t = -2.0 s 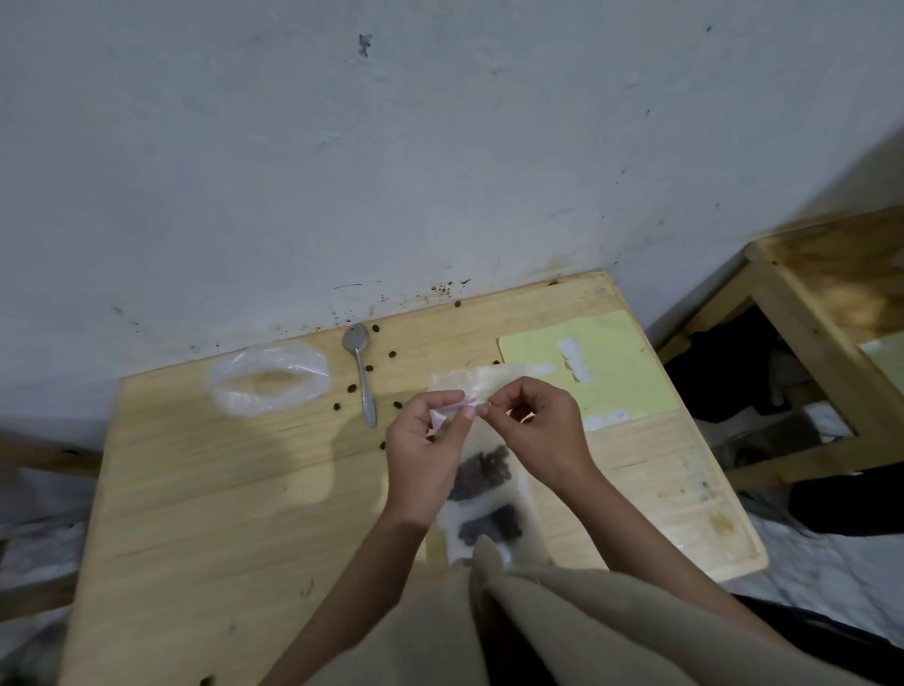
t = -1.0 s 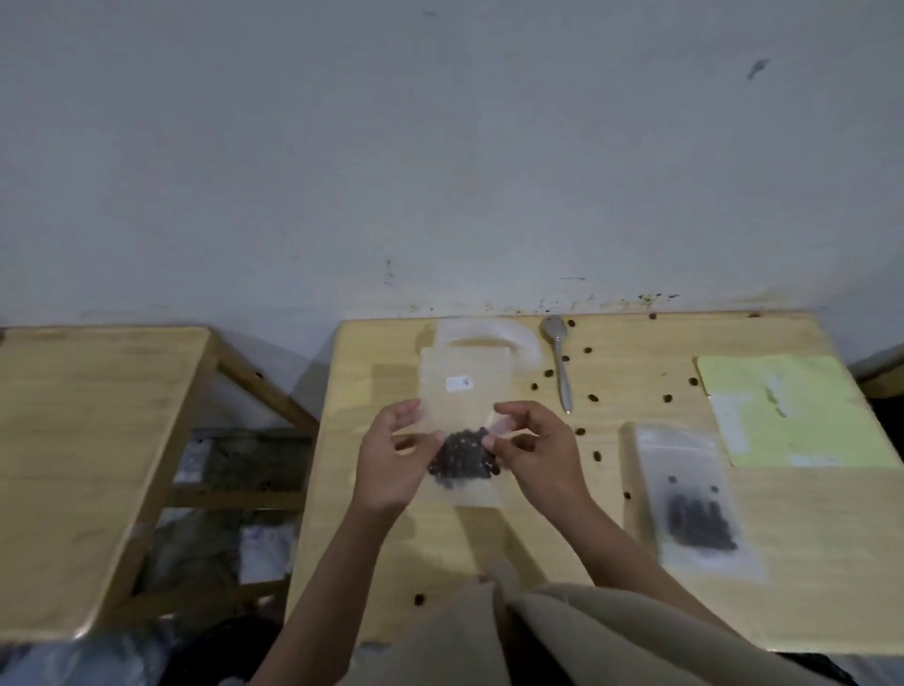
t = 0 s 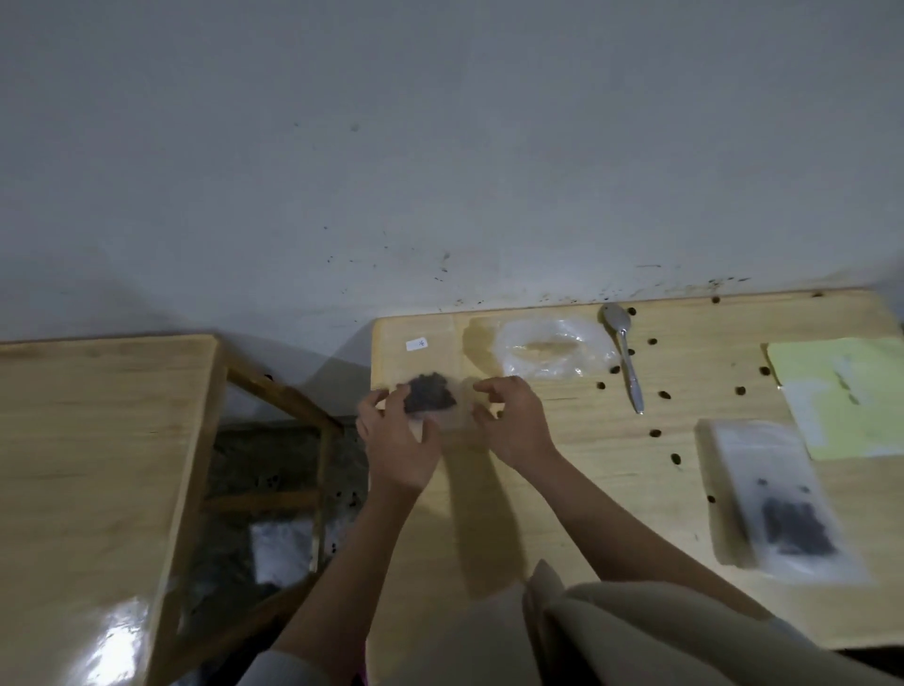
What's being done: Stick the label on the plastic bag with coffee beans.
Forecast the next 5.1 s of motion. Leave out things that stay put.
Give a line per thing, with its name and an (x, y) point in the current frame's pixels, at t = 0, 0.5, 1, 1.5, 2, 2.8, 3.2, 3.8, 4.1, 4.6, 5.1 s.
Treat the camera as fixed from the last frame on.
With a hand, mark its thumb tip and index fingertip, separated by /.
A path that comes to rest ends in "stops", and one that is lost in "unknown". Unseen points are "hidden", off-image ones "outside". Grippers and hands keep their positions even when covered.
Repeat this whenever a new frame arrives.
clear pouch of coffee beans: (781, 502) (781, 502) (779, 499) (809, 478) (821, 424) (853, 447) (778, 471) (503, 428) (434, 385) (425, 370) (416, 371)
small white label: (840, 364) (840, 364) (840, 364) (840, 364) (850, 362) (851, 412) (784, 440) (486, 381) (429, 347) (416, 336) (420, 336)
left hand: (430, 417)/(407, 390) (717, 490)/(696, 460) (774, 489)/(751, 462) (771, 461)/(790, 419) (805, 417)/(799, 377) (858, 426)/(878, 387) (788, 445)/(824, 435) (483, 430)/(462, 382) (427, 420)/(403, 389) (415, 400)/(391, 374) (655, 479)/(647, 453)
right hand: (477, 405)/(477, 383) (791, 486)/(805, 469) (815, 484)/(822, 476) (886, 379)/(882, 373) (877, 362)/(868, 366) (875, 416)/(895, 419) (826, 437)/(842, 447) (526, 469)/(537, 445) (443, 418)/(459, 389) (442, 405)/(453, 369) (732, 468)/(736, 458)

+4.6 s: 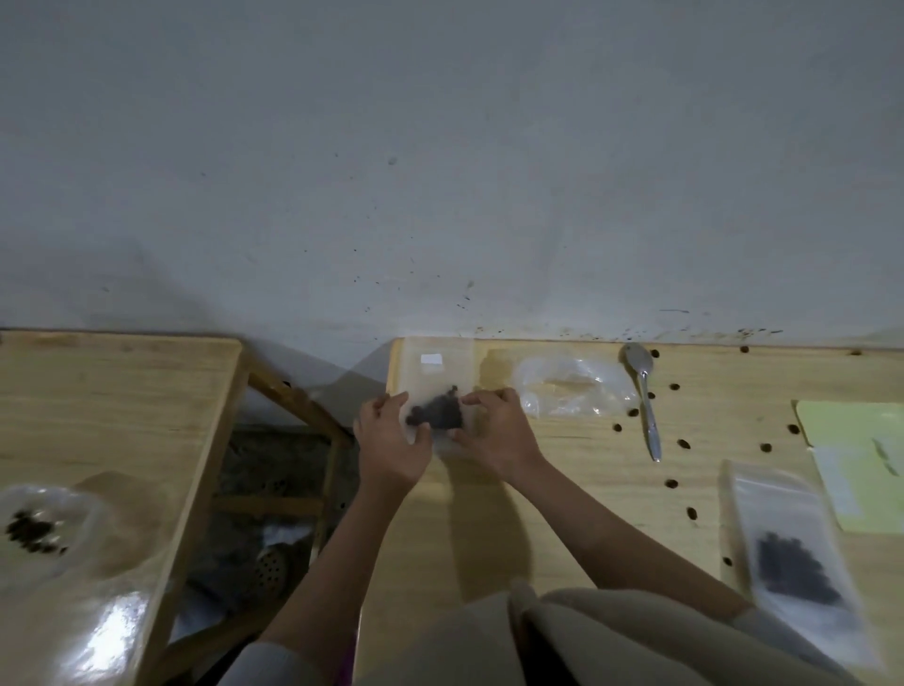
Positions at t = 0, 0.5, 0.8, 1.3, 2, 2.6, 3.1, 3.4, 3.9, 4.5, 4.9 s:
clear pouch of coffee beans: (794, 563) (794, 563) (786, 554) (810, 519) (848, 477) (893, 506) (836, 539) (696, 534) (480, 427) (436, 391) (434, 392)
small white label: (883, 448) (883, 448) (883, 448) (883, 448) (887, 437) (885, 464) (827, 512) (689, 491) (480, 383) (435, 359) (432, 358)
left hand: (424, 423)/(402, 395) (664, 532)/(658, 503) (775, 568)/(742, 525) (800, 521)/(820, 483) (838, 471)/(845, 435) (893, 494)/outside (849, 523)/(857, 502) (695, 513)/(697, 485) (466, 476)/(432, 429) (421, 430)/(400, 400) (518, 468)/(504, 431)
right hand: (450, 431)/(465, 396) (748, 528)/(754, 518) (825, 567)/(836, 561) (864, 501)/(865, 502) outside/(888, 445) outside (873, 517)/(899, 535) (746, 512)/(768, 518) (509, 458)/(520, 439) (449, 415)/(464, 391) (566, 485)/(573, 458)

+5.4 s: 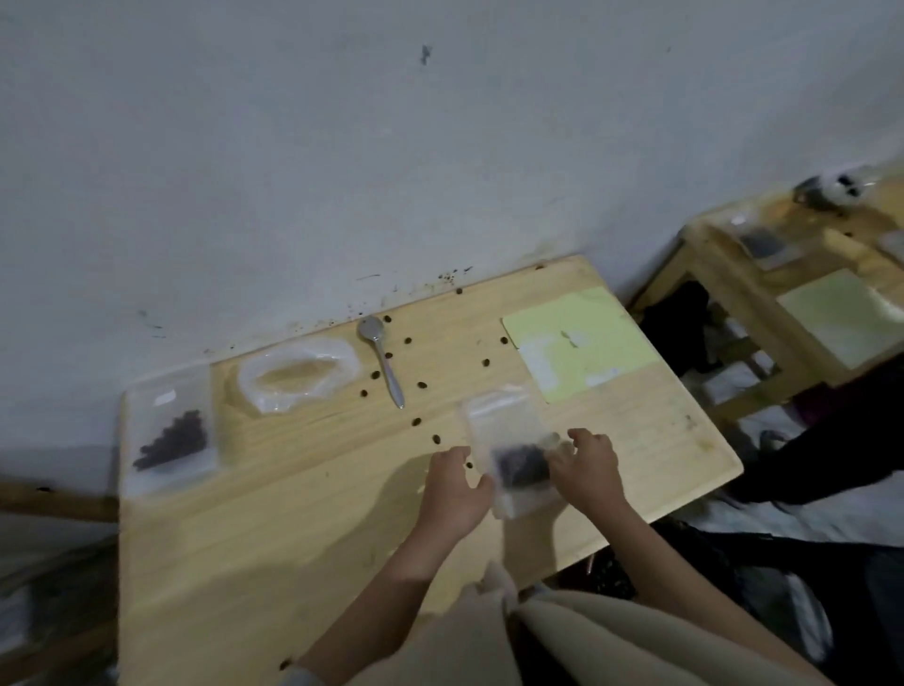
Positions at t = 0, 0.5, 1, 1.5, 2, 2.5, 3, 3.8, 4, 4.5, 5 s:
clear pouch of coffee beans: (513, 450) (521, 420) (518, 368) (519, 365) (523, 363) (509, 390) (336, 439) (172, 423) stops
small white label: (571, 337) (571, 337) (571, 337) (579, 334) (530, 331) (507, 347) (322, 386) (163, 397) stops
left hand: (493, 471)/(468, 446) (503, 424)/(492, 395) (495, 371)/(475, 337) (495, 368)/(480, 324) (502, 365)/(481, 322) (482, 396)/(468, 343) (292, 452)/(259, 405) (143, 464)/(144, 462) (145, 454)/(138, 430) (193, 465)/(183, 442) (469, 465)/(457, 442)
right hand: (552, 455)/(570, 436) (556, 416)/(559, 406) (585, 332)/(586, 328) (589, 331)/(585, 335) (532, 331)/(549, 332) (510, 343)/(531, 344) (368, 460)/(376, 443) (183, 439)/(199, 420) (182, 435)/(201, 409) (254, 445)/(257, 427) (540, 448)/(553, 424)

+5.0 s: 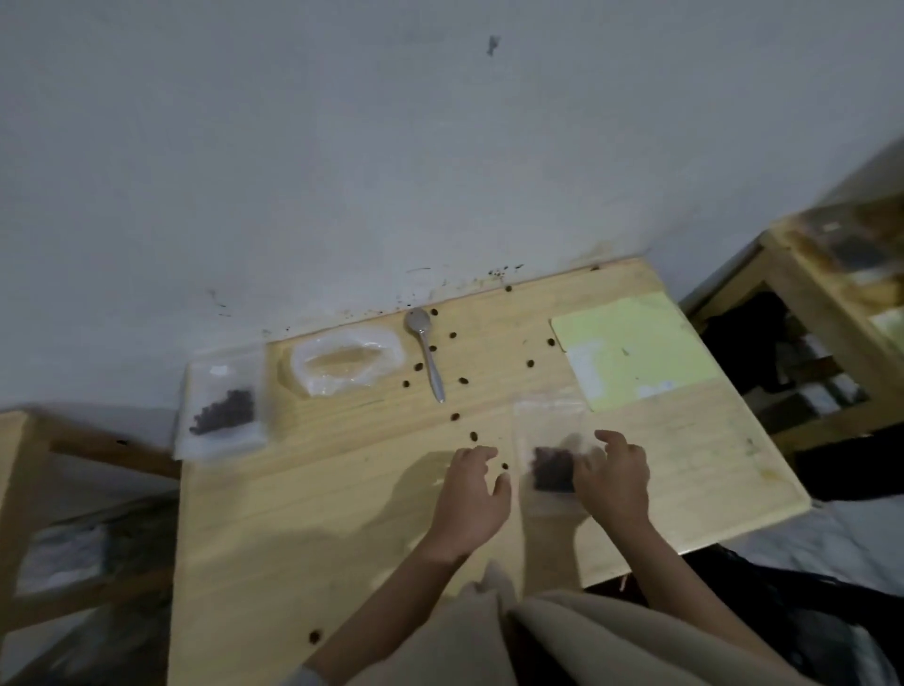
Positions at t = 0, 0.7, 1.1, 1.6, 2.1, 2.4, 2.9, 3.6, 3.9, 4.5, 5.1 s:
clear pouch of coffee beans: (555, 455) (577, 391) (569, 368) (567, 356) (550, 386) (550, 389) (539, 404) (451, 433) (371, 422) (234, 398) (227, 395)
small white label: (630, 352) (630, 352) (644, 349) (582, 315) (547, 341) (546, 344) (535, 360) (433, 381) (366, 370) (228, 364) (222, 363)
left hand: (506, 468)/(496, 444) (557, 397)/(557, 362) (551, 375)/(550, 330) (557, 367)/(555, 333) (532, 398)/(540, 338) (549, 373)/(544, 338) (533, 365)/(531, 354) (431, 416)/(399, 363) (335, 470)/(305, 426) (187, 437)/(177, 427) (184, 433)/(156, 419)
right hand: (582, 459)/(597, 436) (636, 366)/(636, 358) (652, 350)/(647, 350) (595, 313)/(604, 315) (564, 333)/(565, 332) (561, 336)/(564, 338) (553, 358)/(566, 353) (468, 446)/(468, 379) (371, 440)/(392, 382) (227, 404)/(264, 367) (237, 402)/(263, 373)

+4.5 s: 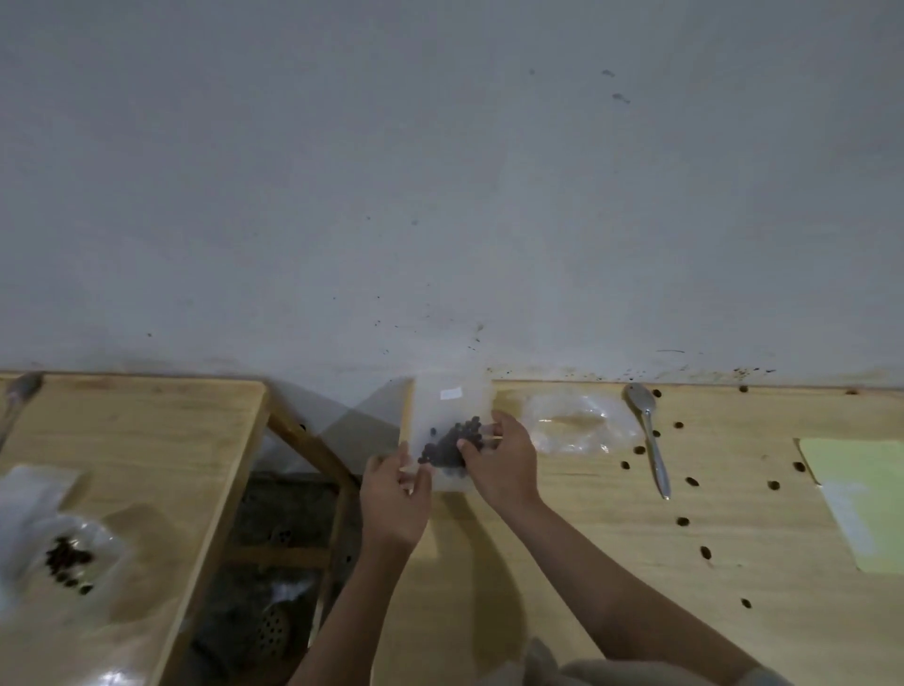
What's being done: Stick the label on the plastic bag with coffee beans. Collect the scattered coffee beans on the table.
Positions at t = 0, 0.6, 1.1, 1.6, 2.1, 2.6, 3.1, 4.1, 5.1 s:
coffee bean: (705, 553) (705, 553) (705, 553) (705, 553) (705, 553) (705, 553) (705, 553) (791, 595) (854, 571)
coffee bean: (682, 521) (682, 521) (682, 521) (682, 521) (682, 521) (682, 521) (682, 521) (682, 521) (722, 517)
left hand: (423, 462)/(409, 446) (422, 457)/(392, 433) (523, 641)/(496, 582) (524, 652)/(497, 588) (524, 654)/(495, 589) (625, 635)/(597, 576) (683, 579)/(640, 528) stops
right hand: (462, 438)/(494, 408) (466, 437)/(487, 413) (622, 640)/(624, 611) outside outside (750, 613)/(749, 595) (760, 593)/(743, 580) (707, 526)/(725, 535) (718, 519)/(718, 525)

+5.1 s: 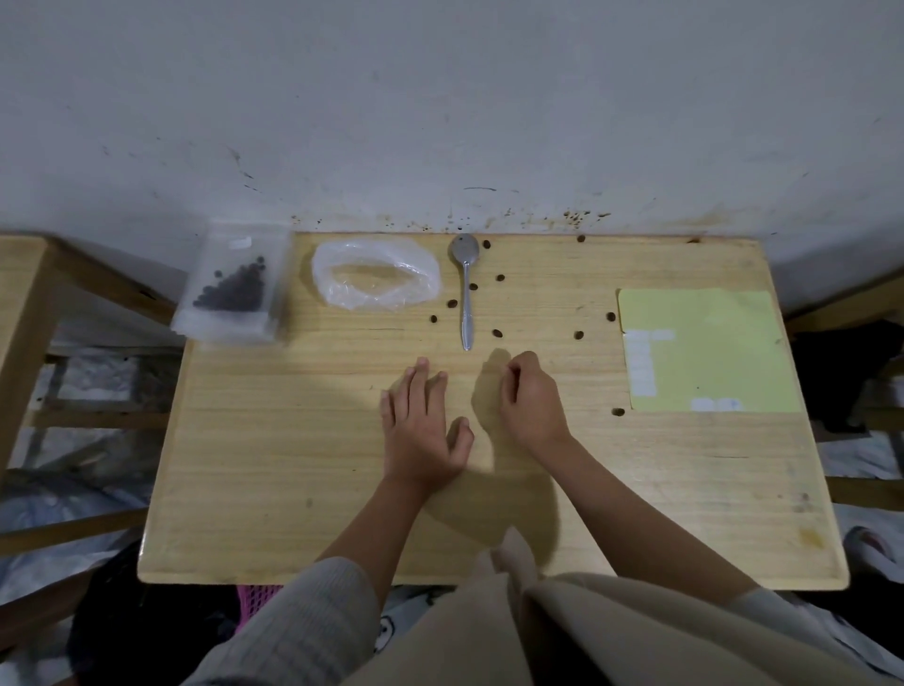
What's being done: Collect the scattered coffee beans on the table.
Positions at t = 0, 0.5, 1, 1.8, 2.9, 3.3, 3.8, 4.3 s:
coffee bean: (619, 412) (619, 412) (635, 402) hidden hidden hidden hidden hidden
left hand: (463, 428)/(441, 383) (461, 424)/(440, 381) (464, 418)/(447, 392) (536, 407)/(534, 377) (538, 405)/(534, 379) (469, 387)/(468, 362) (434, 376)/(403, 337) (433, 376)/(402, 334)
right hand: (506, 369)/(507, 374) (620, 410)/(630, 402) (624, 393)/(624, 400) (585, 333)/(584, 336) (610, 319)/(604, 340) (549, 333)/(537, 349) (489, 340)/(489, 335) (501, 333)/(503, 337)

